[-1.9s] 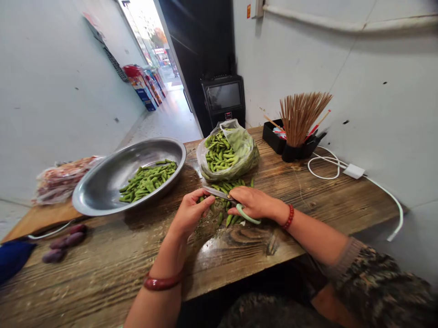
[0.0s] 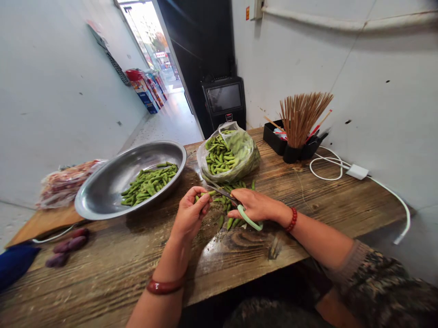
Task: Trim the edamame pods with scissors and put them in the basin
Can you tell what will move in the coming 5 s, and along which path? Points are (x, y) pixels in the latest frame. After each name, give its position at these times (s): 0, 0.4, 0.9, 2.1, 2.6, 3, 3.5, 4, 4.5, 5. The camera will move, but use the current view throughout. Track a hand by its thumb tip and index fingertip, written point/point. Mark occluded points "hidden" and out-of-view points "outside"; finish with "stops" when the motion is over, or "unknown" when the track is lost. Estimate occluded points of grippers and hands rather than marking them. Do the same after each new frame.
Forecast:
scissors with pale green handles: (233, 199) (233, 201) (238, 190) (238, 193) (235, 197) (235, 201) (233, 199) (232, 199) (234, 200) (236, 195)
handful of green edamame pods: (205, 194) (203, 196) (197, 205) (201, 206) (199, 204) (203, 206) (209, 210) (211, 212) (206, 210) (204, 204)
left hand: (211, 195)/(206, 194) (209, 194)/(204, 194) (201, 189)/(200, 200) (212, 196)/(209, 198) (205, 191)/(203, 191) (206, 191)/(207, 191) (215, 194)/(213, 196) (217, 195)/(214, 200) (215, 195)/(212, 198) (210, 193)/(209, 195)
right hand: (229, 217)/(237, 208) (230, 217)/(237, 209) (233, 201)/(240, 197) (232, 207)/(237, 200) (231, 216)/(236, 203) (231, 221)/(236, 206) (230, 217)/(236, 206) (229, 218)/(235, 206) (231, 214)/(236, 206) (232, 211)/(237, 202)

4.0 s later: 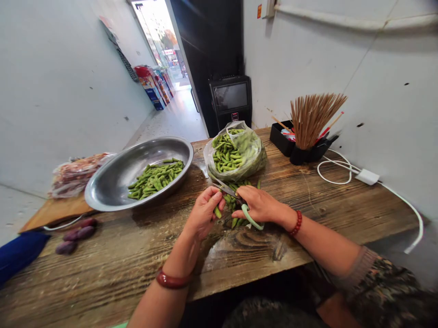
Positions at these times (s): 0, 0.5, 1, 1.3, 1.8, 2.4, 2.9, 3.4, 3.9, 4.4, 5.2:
scissors with pale green handles: (238, 198) (239, 198) (242, 194) (241, 196) (240, 199) (238, 202) (242, 195) (245, 183) (249, 179) (248, 182) (243, 197)
handful of green edamame pods: (217, 209) (212, 207) (210, 200) (210, 201) (208, 199) (208, 201) (205, 197) hidden hidden hidden hidden
left hand: (224, 192)/(221, 198) (221, 192)/(218, 195) (217, 190)/(216, 192) (221, 194)/(218, 194) (222, 197)/(225, 194) (223, 200)/(226, 199) (214, 197)/(216, 195) unknown
right hand: (234, 216)/(240, 204) (236, 212)/(242, 204) (237, 209)/(243, 200) (237, 212)/(243, 201) (238, 220)/(242, 204) (237, 218)/(242, 207) (237, 209)/(244, 202) (239, 196)/(246, 190) (242, 190)/(247, 185) (239, 196)/(245, 189) (240, 217)/(242, 202)

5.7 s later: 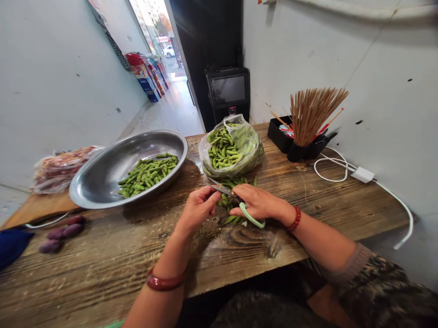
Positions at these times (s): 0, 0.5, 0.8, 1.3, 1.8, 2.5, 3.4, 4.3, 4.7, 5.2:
scissors with pale green handles: (235, 198) (236, 198) (237, 190) (235, 195) (235, 195) (235, 195) (236, 196) (239, 188) (237, 192) (235, 196)
left hand: (223, 194)/(224, 195) (222, 195)/(221, 200) (216, 192)/(212, 191) (215, 191)/(211, 187) (216, 191)/(213, 187) (220, 193)/(215, 190) (217, 191)/(213, 190) (220, 194)/(219, 194) (215, 189)/(217, 186) (222, 194)/(221, 191)
right hand: (231, 214)/(239, 205) (233, 213)/(240, 205) (232, 206)/(239, 200) (232, 216)/(236, 200) (232, 216)/(236, 199) (231, 217)/(236, 199) (233, 209)/(238, 200) (235, 202)/(237, 193) (232, 210)/(237, 198) (232, 216)/(235, 200)

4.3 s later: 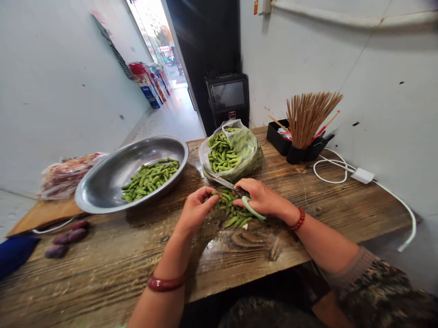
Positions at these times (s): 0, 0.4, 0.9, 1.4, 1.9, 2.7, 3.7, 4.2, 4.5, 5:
scissors with pale green handles: (239, 190) (237, 195) (235, 198) (234, 200) (238, 193) (235, 197) (237, 195) stops
handful of green edamame pods: (211, 195) (207, 193) (207, 196) (207, 197) (201, 190) (205, 191) (200, 199) (212, 198) (213, 199) (207, 191)
left hand: (221, 197)/(220, 197) (216, 192)/(217, 189) (222, 197)/(221, 194) (222, 198)/(221, 197) (207, 189)/(205, 190) (213, 190)/(209, 195) (205, 192)/(203, 191) (219, 200)/(220, 198) (217, 204)/(219, 202) (218, 196)/(215, 193)
right hand: (235, 204)/(237, 196) (232, 212)/(237, 201) (233, 219)/(236, 203) (232, 216)/(236, 206) (233, 210)/(239, 199) (230, 218)/(237, 204) (233, 208)/(240, 202) (233, 205)/(239, 197) stops

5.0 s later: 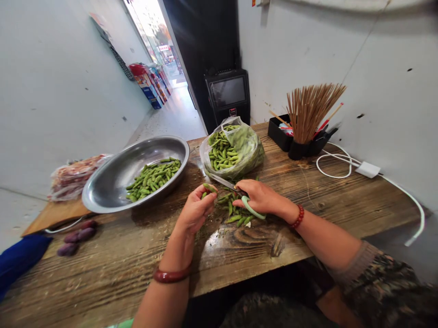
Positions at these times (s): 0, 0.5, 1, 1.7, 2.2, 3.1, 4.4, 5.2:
handful of green edamame pods: (208, 190) (201, 187) (204, 194) (207, 194) (210, 195) (205, 190) (207, 197) (218, 200)
left hand: (219, 194)/(216, 191) (213, 187)/(214, 188) (219, 192)/(213, 192) (221, 193)/(219, 190) (225, 195)/(225, 193) (208, 186)/(206, 188) (211, 185)/(210, 189) (226, 202)/(228, 201)
right hand: (235, 205)/(239, 196) (234, 207)/(238, 200) (235, 210)/(238, 202) (235, 215)/(237, 198) (234, 217)/(238, 200) (233, 209)/(239, 197) (232, 212)/(238, 203) (233, 201)/(241, 195)

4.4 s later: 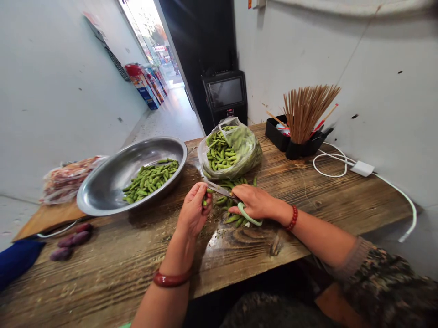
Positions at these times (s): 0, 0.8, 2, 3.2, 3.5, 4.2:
scissors with pale green handles: (234, 198) (238, 188) (235, 196) stops
handful of green edamame pods: (205, 198) (216, 201) (207, 196) (205, 196) (208, 196) (198, 200)
left hand: (209, 186)/(208, 190) (224, 203)/(226, 202) (222, 194)/(221, 192) (221, 195)/(219, 193) (222, 195)/(222, 194) (204, 187)/(199, 189)
right hand: (230, 212)/(236, 203) (231, 202)/(239, 195) (233, 216)/(236, 199) (232, 218)/(235, 201) (232, 217)/(237, 203) (231, 214)/(235, 199)

